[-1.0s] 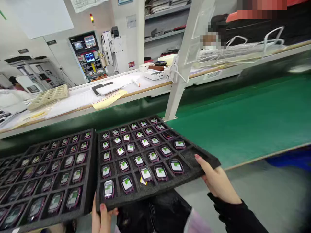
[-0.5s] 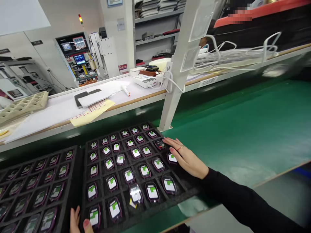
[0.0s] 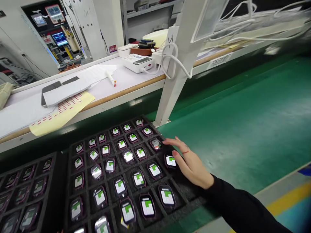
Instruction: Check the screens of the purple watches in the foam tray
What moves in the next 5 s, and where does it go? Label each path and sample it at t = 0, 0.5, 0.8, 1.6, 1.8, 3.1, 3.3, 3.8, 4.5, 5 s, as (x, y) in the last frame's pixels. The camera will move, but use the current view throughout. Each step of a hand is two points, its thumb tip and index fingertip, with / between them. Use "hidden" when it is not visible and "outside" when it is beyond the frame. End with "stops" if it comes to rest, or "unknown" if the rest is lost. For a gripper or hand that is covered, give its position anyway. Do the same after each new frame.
black foam tray of purple watches: (122, 173) (121, 163) (119, 160) (121, 159) stops
purple watch with yellow battery: (127, 212) (127, 212) (127, 212) (127, 212) (124, 183) (113, 186) (116, 188) (117, 186) (118, 188) (115, 190)
right hand: (172, 150)/(165, 142) (162, 136)/(158, 132) (164, 144)/(156, 143) (126, 197)/(113, 187) (124, 195)/(112, 188) (115, 199)/(117, 193) (115, 200)/(118, 189) (119, 192)/(122, 191) (120, 189)/(122, 189) (124, 182)/(116, 177)

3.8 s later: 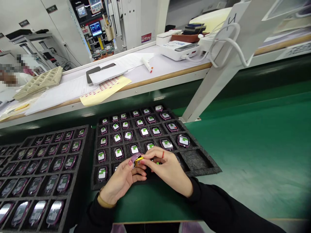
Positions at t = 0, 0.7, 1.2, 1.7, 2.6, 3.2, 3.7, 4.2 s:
purple watch with yellow battery: (136, 159) (136, 160) (132, 164) (136, 170) stops
left hand: (132, 159)/(141, 159) (134, 164)/(139, 158) (137, 170)/(131, 153) (134, 173)/(137, 159) (116, 200)/(118, 189) (116, 199)/(114, 188) (106, 196)/(99, 183) (104, 189)/(97, 175)
right hand: (140, 159)/(142, 160) (140, 158)/(141, 160) (145, 153)/(138, 149) (155, 151)/(146, 150) (165, 168)/(152, 168) (147, 176)/(134, 173) (136, 174)/(123, 172) (119, 181)/(108, 177)

